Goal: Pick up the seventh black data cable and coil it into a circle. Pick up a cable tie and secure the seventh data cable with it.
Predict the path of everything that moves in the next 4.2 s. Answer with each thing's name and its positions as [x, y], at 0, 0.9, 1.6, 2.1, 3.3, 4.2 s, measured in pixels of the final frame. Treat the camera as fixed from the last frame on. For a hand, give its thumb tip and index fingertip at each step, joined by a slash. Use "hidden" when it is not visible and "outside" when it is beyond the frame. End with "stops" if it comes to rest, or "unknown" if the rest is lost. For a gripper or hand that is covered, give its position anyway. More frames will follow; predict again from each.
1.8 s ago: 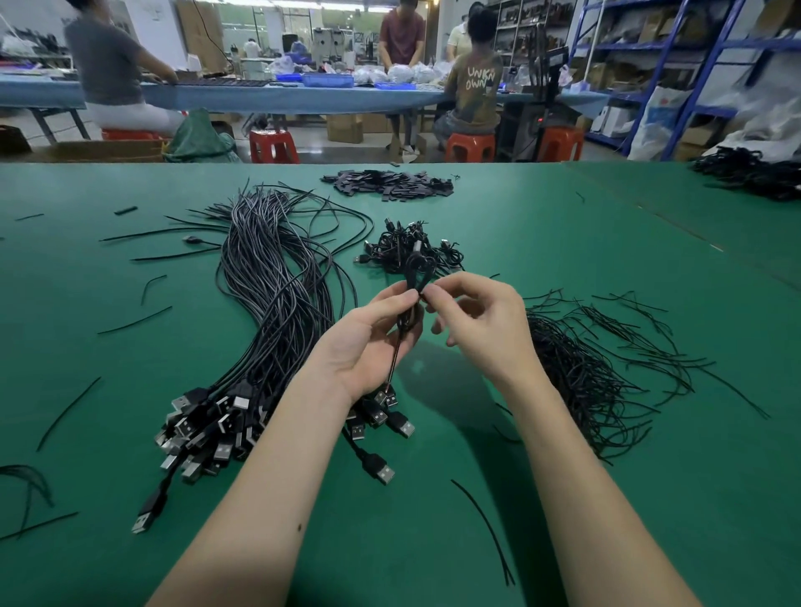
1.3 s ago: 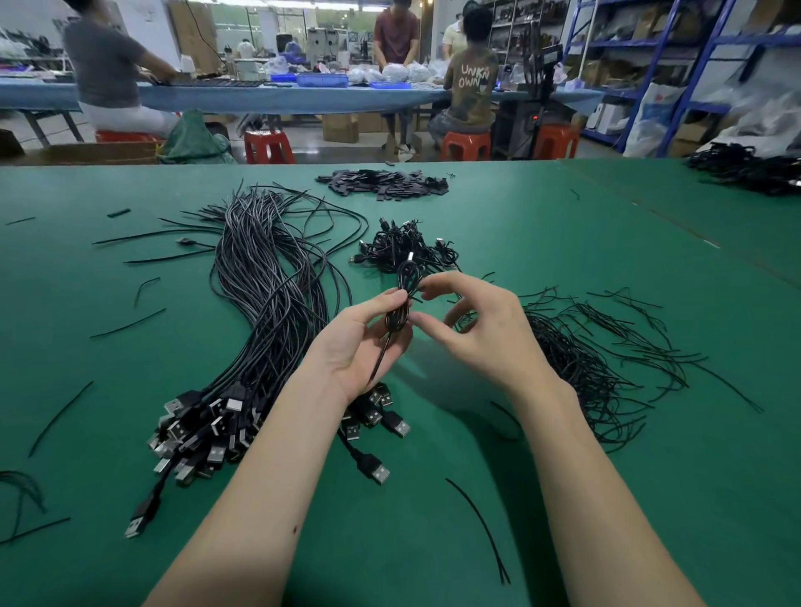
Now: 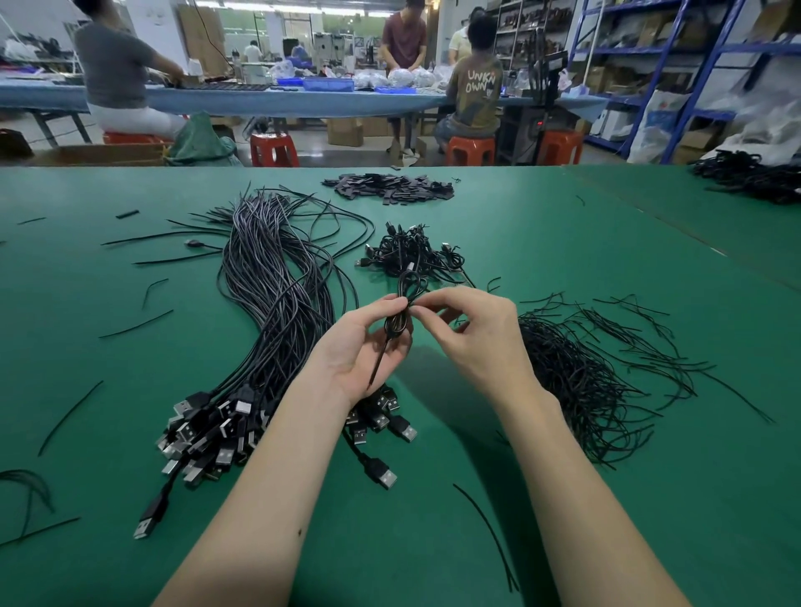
black USB data cable: [402, 305] [400, 303] [405, 299] [460, 225] hidden hidden
left hand: [408, 305]/[404, 300] [407, 303]/[405, 300] [406, 315]/[396, 299] [459, 233]/[465, 225] [530, 314]/[508, 316] [410, 298]/[425, 312]
right hand: [414, 310]/[416, 303] [416, 307]/[421, 305] [424, 320]/[426, 337] [426, 331]/[426, 351] [428, 345]/[434, 354] [385, 365]/[399, 368]

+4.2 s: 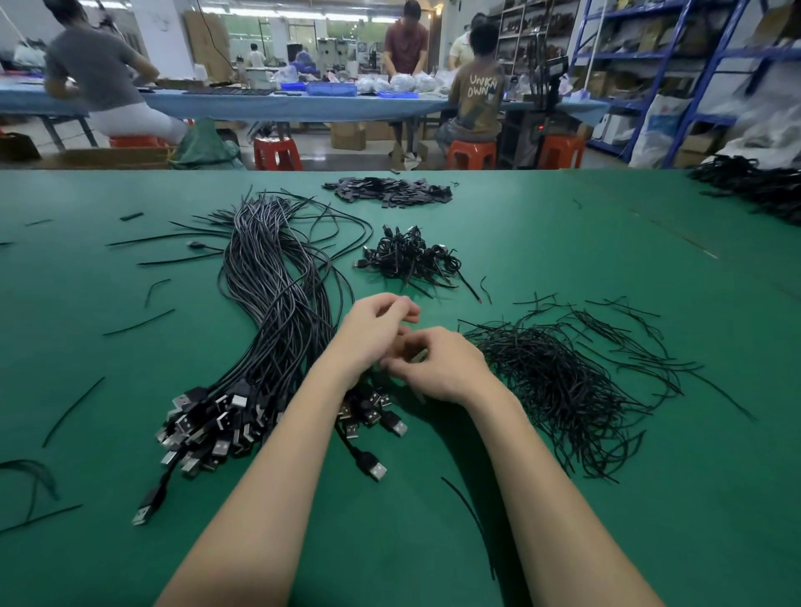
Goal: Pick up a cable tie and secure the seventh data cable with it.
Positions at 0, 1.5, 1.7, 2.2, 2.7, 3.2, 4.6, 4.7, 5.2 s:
black USB data cable: hidden [422, 312] [414, 298] [392, 326] [431, 313] [369, 291] [403, 329] [409, 320] [370, 286]
left hand: [404, 299]/[418, 312] [430, 313]/[421, 343] [422, 267]/[425, 298] [344, 250]/[347, 268] [428, 308]/[442, 346] [382, 255]/[396, 276] [416, 304]/[409, 344] [407, 297]/[413, 335] [360, 255]/[393, 263]
right hand: [379, 363]/[393, 367] [433, 288]/[438, 283] [449, 266]/[402, 296] [399, 355]/[394, 378] [455, 297]/[461, 287] [407, 355]/[420, 351] [431, 297]/[433, 317] [426, 299]/[427, 320] [382, 309]/[384, 354]

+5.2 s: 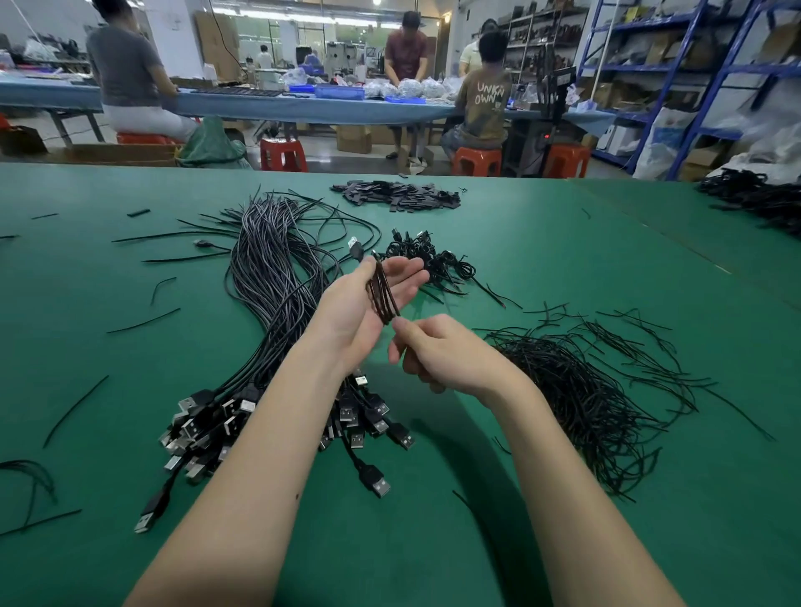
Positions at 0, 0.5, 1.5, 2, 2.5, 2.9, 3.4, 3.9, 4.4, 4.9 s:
black USB data cable: [382, 292] [421, 321] [426, 301] [430, 318] [411, 318] [408, 319] [405, 319] [412, 314] [436, 318] [446, 325]
black twist tie: hidden hidden hidden hidden hidden [466, 317] [413, 313] [413, 313] [444, 320] [452, 327]
left hand: [371, 259]/[405, 269] [406, 288]/[404, 306] [421, 323]/[436, 322] [416, 310]/[416, 316] [397, 312]/[397, 314] [397, 315]/[397, 316] [400, 310]/[403, 310] [400, 299]/[402, 314] [438, 303]/[427, 318] [446, 312]/[438, 320]
right hand: [393, 316]/[394, 362] [432, 320]/[428, 321] [419, 299]/[424, 288] [457, 292]/[455, 302] [459, 346]/[458, 351] [475, 296]/[470, 292] [423, 317]/[418, 312] [423, 312]/[418, 309] [452, 321]/[444, 318] [457, 329]/[446, 326]

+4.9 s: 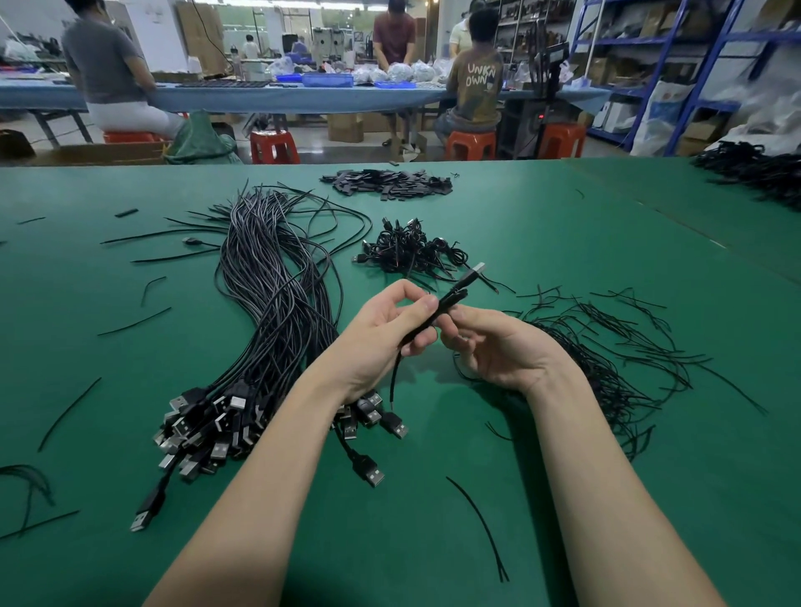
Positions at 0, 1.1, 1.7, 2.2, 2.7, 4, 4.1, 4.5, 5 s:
black USB data cable: [434, 313] [412, 302] [421, 321] [399, 311] [396, 305] stops
black twist tie: [442, 314] [424, 300] [422, 315] [414, 300] [417, 291] [404, 292] [405, 292] [406, 298] [407, 299]
left hand: [434, 300]/[426, 308] [415, 293]/[412, 299] [425, 319]/[410, 310] [419, 314]/[416, 304] [412, 304]/[418, 294] [398, 291]/[391, 278] stops
right hand: [447, 316]/[436, 314] [428, 300]/[418, 303] [428, 305]/[430, 311] [424, 300]/[419, 301] [419, 295]/[423, 300] [412, 297]/[409, 290] [412, 291]/[409, 298] [425, 308]/[410, 288] [407, 290]/[406, 312]

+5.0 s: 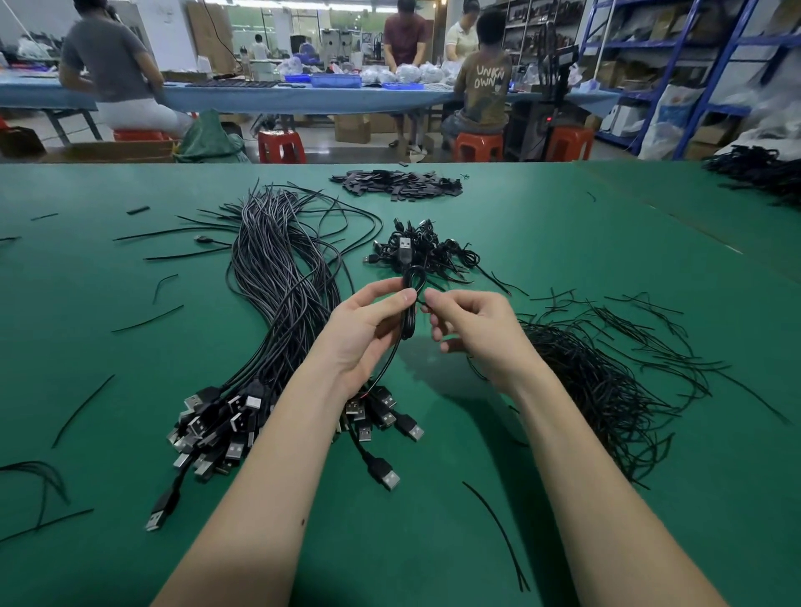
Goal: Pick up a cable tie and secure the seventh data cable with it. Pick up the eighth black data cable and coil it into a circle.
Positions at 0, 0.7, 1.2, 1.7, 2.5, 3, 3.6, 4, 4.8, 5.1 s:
black USB data cable: [411, 300] [401, 298] [404, 302] [406, 296] [399, 301] [406, 297] [421, 234] hidden hidden hidden
black twist tie: [422, 300] [414, 297] [414, 304] [416, 297] [406, 301] hidden hidden hidden hidden hidden
left hand: [415, 297]/[409, 282] [406, 293]/[399, 281] [407, 299]/[402, 289] [406, 293]/[407, 275] [399, 296]/[394, 287] [419, 307]/[405, 286] [424, 231]/[410, 229] [411, 249]/[385, 237] [380, 290]/[397, 310] [382, 286]/[398, 309]
right hand: [422, 291]/[421, 314] [420, 300]/[418, 305] [414, 319]/[415, 304] [420, 294]/[413, 301] [412, 303]/[411, 304] [433, 296]/[427, 302] [425, 307]/[412, 322] [421, 312]/[409, 327] [381, 377]/[389, 376] [389, 388]/[389, 388]

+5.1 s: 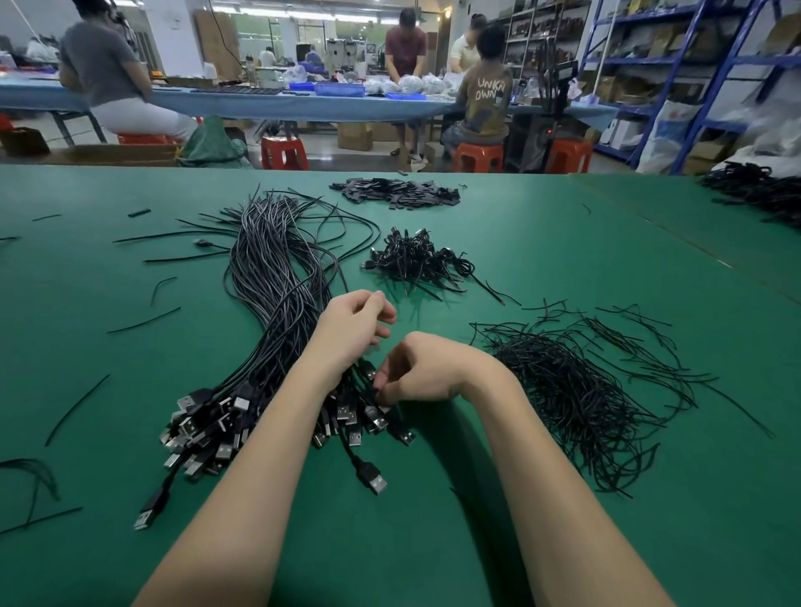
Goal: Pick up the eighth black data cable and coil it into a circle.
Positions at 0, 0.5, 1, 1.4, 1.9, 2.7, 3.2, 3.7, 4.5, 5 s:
black USB data cable: hidden [415, 319] [426, 295] [383, 296] [404, 319] [379, 290] [427, 326] [391, 298] [384, 303] [384, 300]
left hand: [376, 293]/[392, 315] [410, 295]/[392, 342] [438, 269]/[424, 297] [380, 255]/[394, 264] [353, 237]/[357, 254] [371, 252]/[413, 249] [433, 307]/[454, 338] [393, 261]/[417, 270] [383, 274]/[414, 283] [378, 259]/[391, 275]
right hand: [380, 393]/[380, 393] [430, 313]/[435, 312] [405, 337]/[395, 314] [390, 339]/[388, 358] [431, 364]/[410, 386] [408, 349]/[400, 343] [453, 295]/[453, 293] [406, 344]/[413, 342] [407, 296]/[400, 308] [394, 331]/[391, 351]

